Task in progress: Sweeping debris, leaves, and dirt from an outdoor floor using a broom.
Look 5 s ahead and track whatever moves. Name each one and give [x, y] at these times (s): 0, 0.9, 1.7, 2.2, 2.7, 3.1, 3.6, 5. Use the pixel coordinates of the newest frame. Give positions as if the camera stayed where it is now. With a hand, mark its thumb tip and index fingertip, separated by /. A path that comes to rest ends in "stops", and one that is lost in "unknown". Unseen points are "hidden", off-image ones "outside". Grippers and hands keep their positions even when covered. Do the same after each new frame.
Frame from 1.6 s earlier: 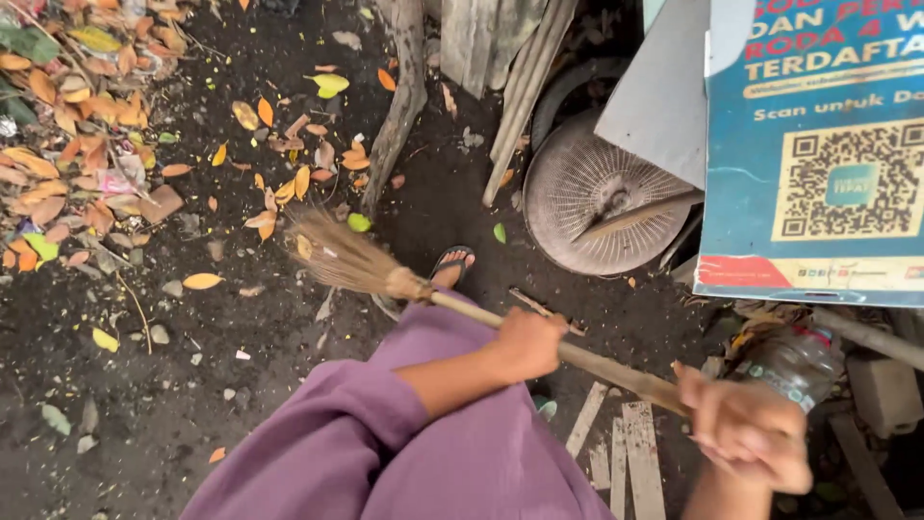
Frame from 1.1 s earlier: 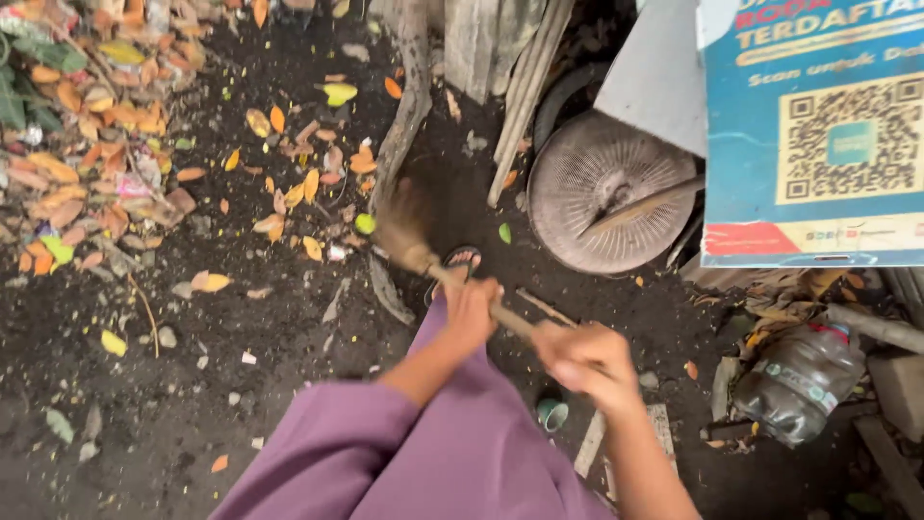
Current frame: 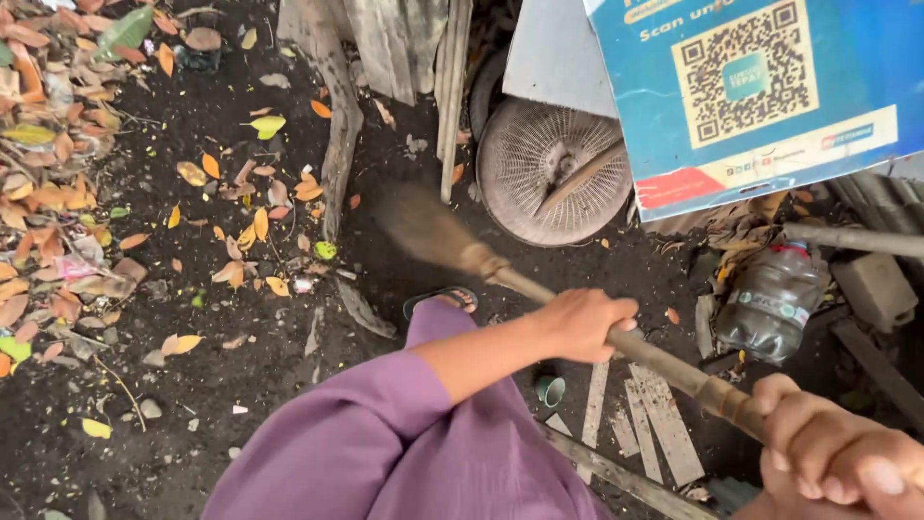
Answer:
stick broom with wooden handle: [549, 298] [335, 258] [296, 147] outside [437, 25] [382, 111] [300, 233] outside
left hand: [610, 347]/[614, 328] [417, 279]/[417, 269] [400, 166]/[394, 156] [466, 26]/[455, 27] outside [466, 61]/[456, 58] [356, 208]/[355, 211] [3, 117]/[15, 129]
right hand: [872, 473]/[839, 490] [525, 259]/[525, 280] [533, 66]/[527, 98] outside unknown

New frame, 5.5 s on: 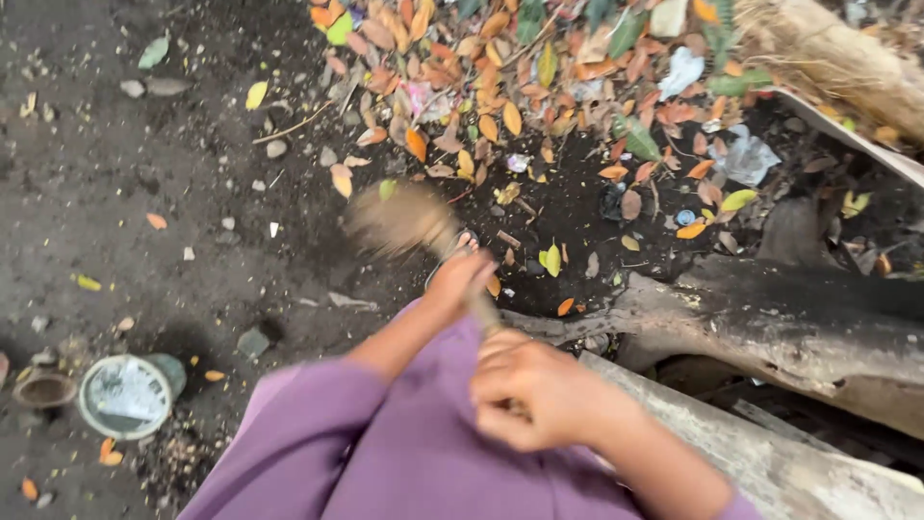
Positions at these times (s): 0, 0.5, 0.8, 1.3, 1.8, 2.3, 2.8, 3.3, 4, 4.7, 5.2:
stick broom with wooden handle: [462, 274] [456, 164] [379, 141] outside outside [298, 153] [263, 402] [364, 351] [545, 278] [590, 394] [636, 338]
left hand: [480, 260]/[484, 268] [515, 219]/[507, 209] [413, 164]/[419, 166] outside [267, 6]/outside [302, 243]/[320, 237] [220, 413]/[234, 414] [292, 417]/[296, 419] [479, 351]/[488, 349] [529, 452]/[540, 451] [583, 395]/[584, 389]
right hand: [482, 422]/[505, 418] [670, 269]/[682, 246] [430, 210]/[457, 189] outside outside outside/[152, 394] [69, 504]/[107, 500] outside [462, 473]/[492, 475] outside [610, 517]/[632, 516]

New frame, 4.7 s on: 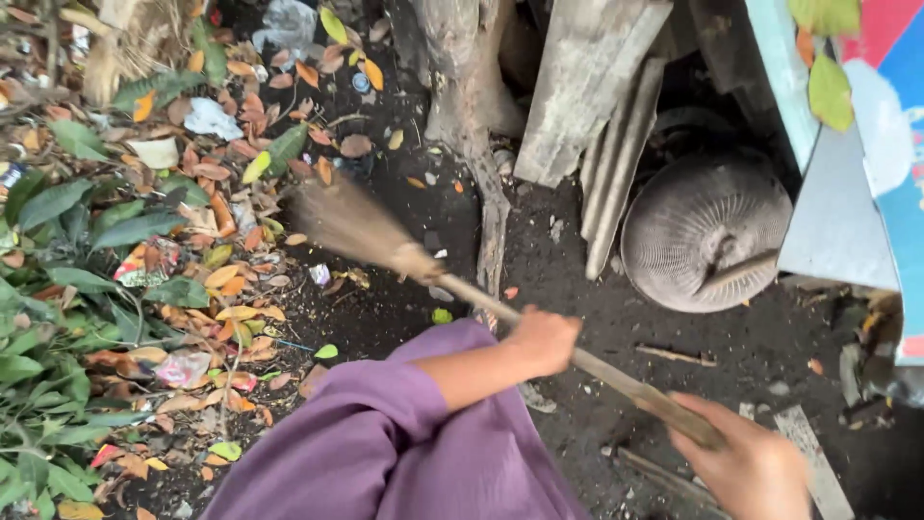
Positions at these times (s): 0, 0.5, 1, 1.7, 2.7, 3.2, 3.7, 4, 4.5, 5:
stick broom with wooden handle: [491, 305] [435, 251] [345, 232] [344, 177] [467, 476] outside outside outside outside outside
left hand: [558, 352]/[559, 338] [512, 271]/[507, 268] [393, 254]/[397, 255] [393, 221]/[393, 215] [437, 462]/[432, 427] outside outside outside outside outside
right hand: [665, 424]/[673, 391] [600, 311]/[601, 284] [416, 283]/[416, 272] [376, 221]/[372, 211] outside outside outside outside outside outside

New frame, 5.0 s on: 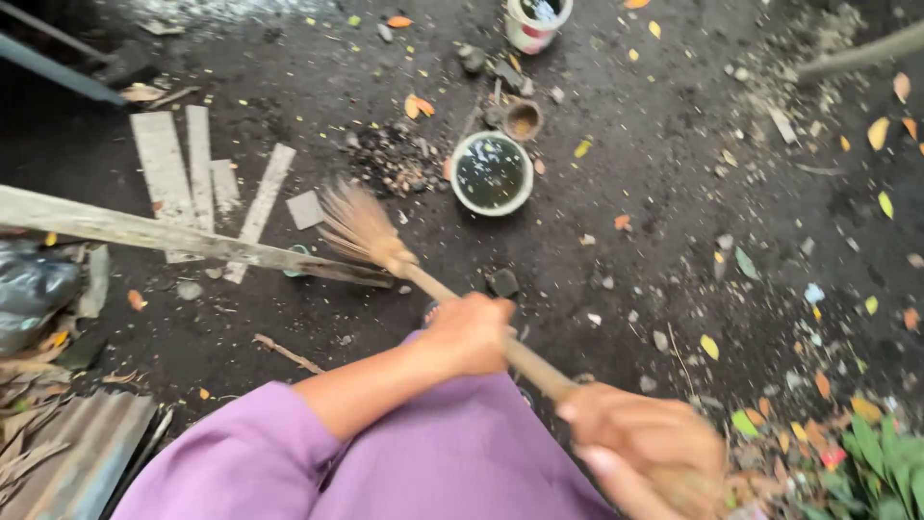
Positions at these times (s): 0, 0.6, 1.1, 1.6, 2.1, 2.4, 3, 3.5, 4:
stick broom with wooden handle: [450, 302] [319, 190] outside outside outside outside outside outside outside
left hand: [511, 347]/[499, 332] [381, 208]/[368, 211] outside outside outside outside outside outside outside
right hand: [589, 455]/[625, 480] [410, 230]/[447, 230] outside outside outside outside outside outside outside

